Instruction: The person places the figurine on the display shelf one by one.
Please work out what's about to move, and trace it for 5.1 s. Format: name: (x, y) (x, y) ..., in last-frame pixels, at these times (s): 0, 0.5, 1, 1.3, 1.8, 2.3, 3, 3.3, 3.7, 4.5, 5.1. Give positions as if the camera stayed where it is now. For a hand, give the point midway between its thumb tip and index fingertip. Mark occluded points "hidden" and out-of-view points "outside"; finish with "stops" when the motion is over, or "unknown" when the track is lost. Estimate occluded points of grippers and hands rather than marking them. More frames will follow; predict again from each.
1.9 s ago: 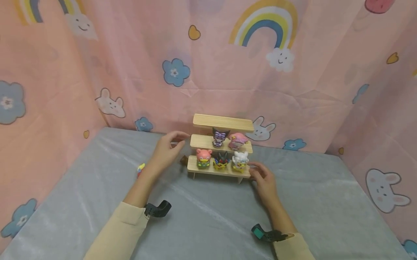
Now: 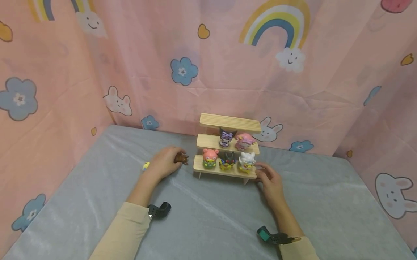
small brown figurine: (182, 158) (182, 150) (179, 147) (178, 148) (179, 148) (181, 147) (183, 143) (184, 138) (189, 131) (206, 135) (200, 133)
left hand: (190, 159) (189, 144) (189, 144) (189, 143) (189, 141) (192, 141) (196, 140) (198, 134) (204, 127) (218, 134) (215, 131)

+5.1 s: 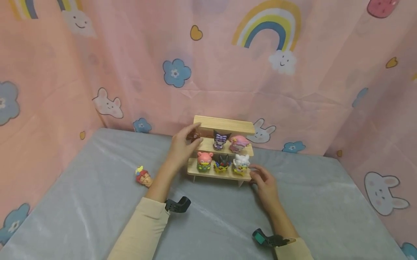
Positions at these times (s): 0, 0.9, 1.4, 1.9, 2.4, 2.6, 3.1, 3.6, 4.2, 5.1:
small brown figurine: (194, 136) (200, 138) stops
left hand: (209, 133) (210, 138) (210, 138) (209, 138) (209, 137) (209, 138) (208, 134) (206, 132) (201, 141) (164, 155)

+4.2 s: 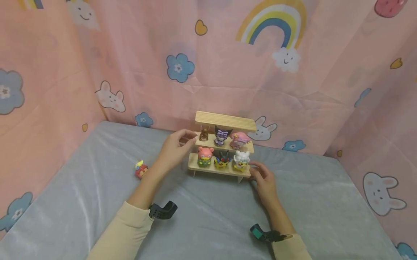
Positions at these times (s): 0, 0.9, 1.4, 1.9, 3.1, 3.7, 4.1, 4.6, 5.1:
red and yellow ice-cream cone figurine: (141, 170) (141, 170) (141, 170) (141, 169) (145, 172) (147, 173) (148, 173) (151, 176) (151, 176)
left hand: (202, 137) (165, 149) (151, 161) (155, 165) (160, 170) (159, 168) (165, 169) stops

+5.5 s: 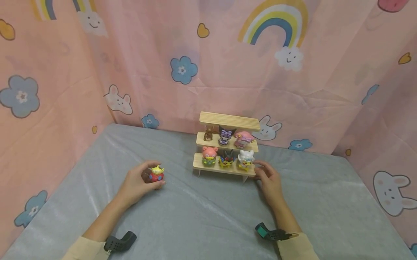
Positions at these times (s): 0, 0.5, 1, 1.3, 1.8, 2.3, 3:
red and yellow ice-cream cone figurine: (156, 174) (155, 166) (175, 140) (197, 125) (220, 106) (232, 109) (233, 111)
left hand: (170, 173) (169, 164) (189, 139) (210, 126) (234, 107) (243, 112) (242, 115)

